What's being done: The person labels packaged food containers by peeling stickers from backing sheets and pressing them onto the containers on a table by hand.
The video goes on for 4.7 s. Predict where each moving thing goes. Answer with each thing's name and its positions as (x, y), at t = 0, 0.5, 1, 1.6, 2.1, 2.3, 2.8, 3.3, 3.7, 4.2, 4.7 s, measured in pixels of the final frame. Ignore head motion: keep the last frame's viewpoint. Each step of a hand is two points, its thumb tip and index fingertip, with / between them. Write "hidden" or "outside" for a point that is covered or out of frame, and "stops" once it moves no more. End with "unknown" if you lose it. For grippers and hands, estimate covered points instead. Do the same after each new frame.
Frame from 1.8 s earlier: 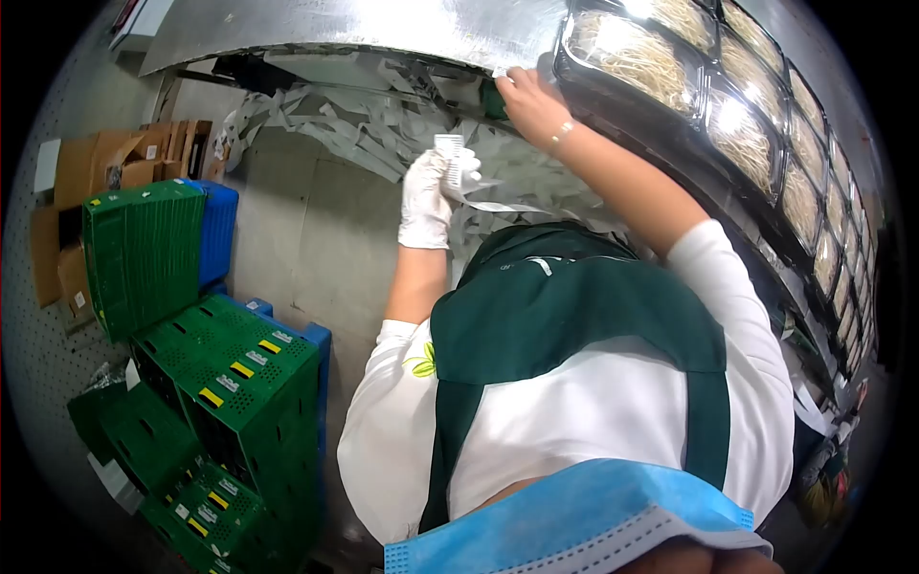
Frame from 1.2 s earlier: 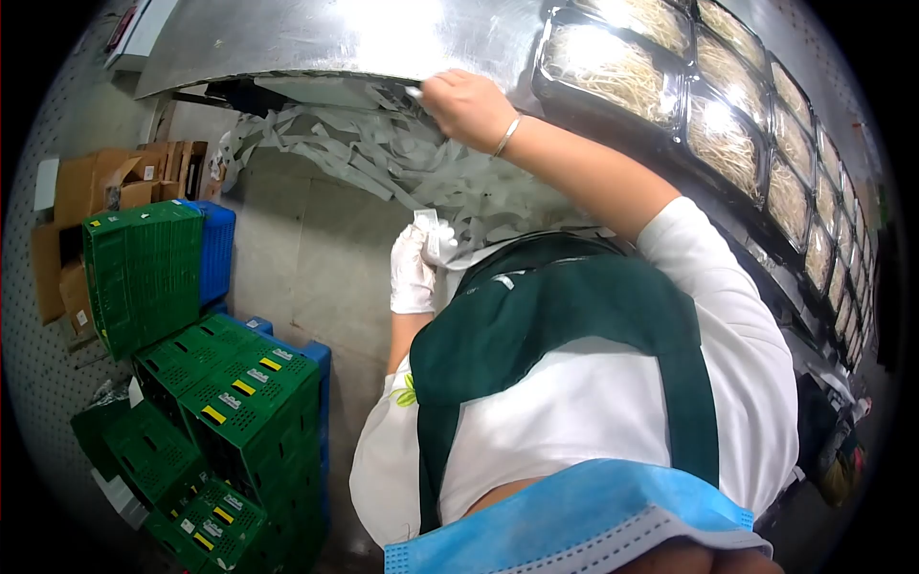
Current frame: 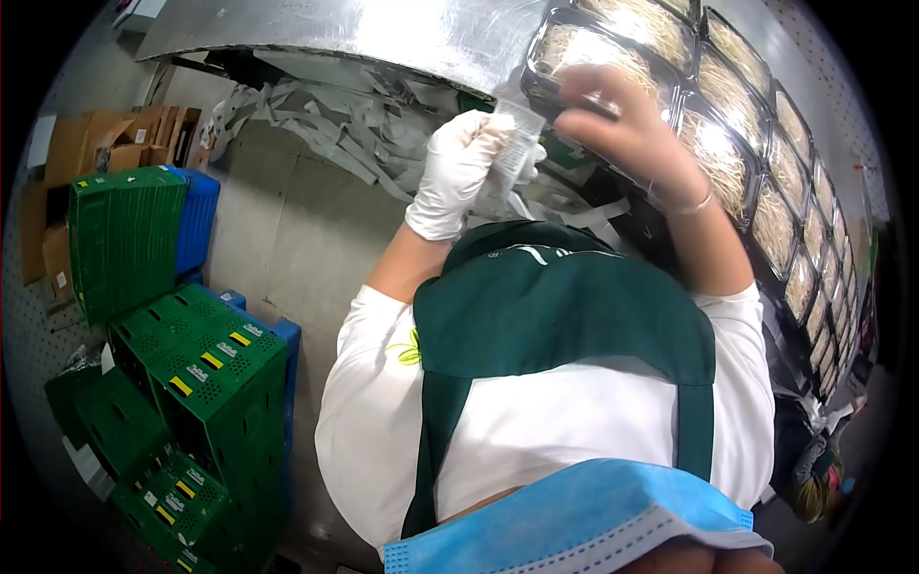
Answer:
strip of white labels on backing paper: (513, 146) (575, 210) (581, 111) (617, 92) (689, 130) (698, 146) (728, 149) (710, 179) (677, 220) (698, 262) (768, 267)
white printed sticker: hidden hidden (566, 100) outside stops
white printed sticker: hidden hidden hidden hidden hidden hidden (744, 91) (728, 80) stops
white printed sticker: hidden hidden hidden hidden hidden hidden hidden (714, 165) (705, 121) (715, 139) (715, 139)
white printed sticker: hidden hidden hidden hidden hidden hidden hidden hidden hidden (752, 225) (770, 195)
left hand: (504, 127)/(518, 132) (574, 194)/(589, 182) (571, 83)/(570, 94) (613, 85)/(619, 81) (697, 117)/(695, 109) (704, 129)/(703, 119) (735, 153)/(734, 144) (709, 169)/(706, 179) (681, 212)/(684, 212) (709, 258)/(706, 253) (772, 259)/(767, 263)
right hand: (559, 125)/(566, 76) outside (611, 104)/(612, 86) outside (735, 23)/(737, 28) (742, 46)/(746, 41) (758, 94)/(754, 87) (740, 167)/(728, 144) (708, 132)/(712, 123) (764, 238)/(764, 230) (785, 250)/(786, 227)

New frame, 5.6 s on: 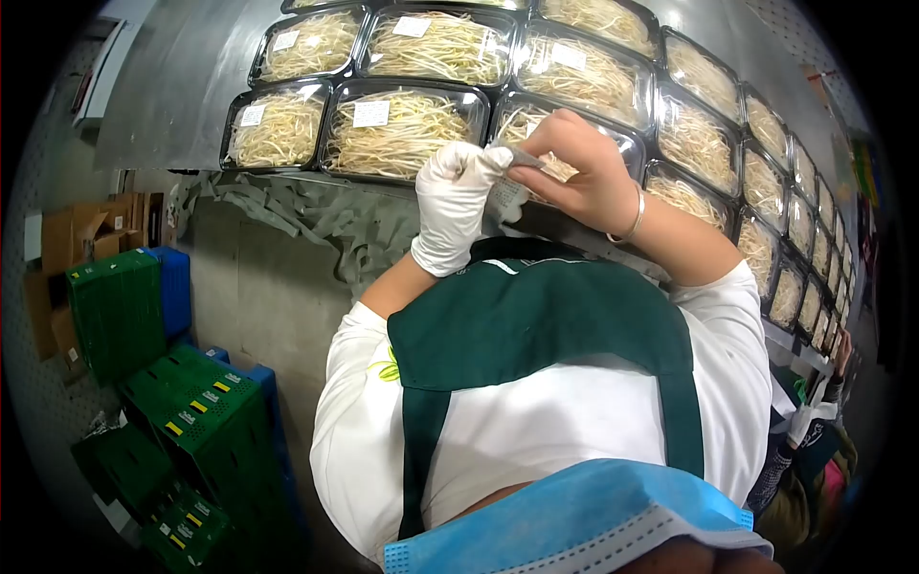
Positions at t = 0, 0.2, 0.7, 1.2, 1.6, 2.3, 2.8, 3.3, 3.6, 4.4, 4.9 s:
strip of white labels on backing paper: (505, 175) (505, 160) (534, 145) (616, 212) (622, 217) (598, 276) (632, 328) (733, 332) (741, 328) (739, 298) (736, 353)
white printed sticker: (523, 156) outside outside stops
white printed sticker: hidden hidden (550, 127) (701, 49) hidden hidden hidden hidden hidden hidden hidden
white printed sticker: hidden hidden hidden hidden (608, 191) (693, 125) stops
white printed sticker: hidden hidden hidden hidden hidden (600, 255) (678, 210) stops
white printed sticker: hidden hidden hidden hidden hidden hidden hidden hidden (702, 278) (773, 187) (773, 187)
white printed sticker: hidden hidden hidden hidden hidden hidden hidden hidden hidden (745, 287) (768, 113)
left hand: (504, 160)/(503, 161) (509, 158)/(514, 144) (527, 140)/(531, 152) (616, 210)/(624, 187) (626, 202)/(617, 205) (607, 260)/(587, 272) (639, 324)/(646, 317) (735, 335)/(738, 323) (746, 321)/(746, 318) (738, 293)/(733, 302) (732, 359)/(738, 360)
right hand: (515, 176)/(523, 154) (568, 2)/(575, 1) (568, 124)/(549, 86) (696, 56)/(706, 58) (658, 212)/(655, 186) (608, 299)/(613, 264) (705, 208)/(720, 208) (762, 244)/(764, 242) (765, 295)/(762, 270) (755, 302)/(750, 263) (768, 113)/(774, 109)

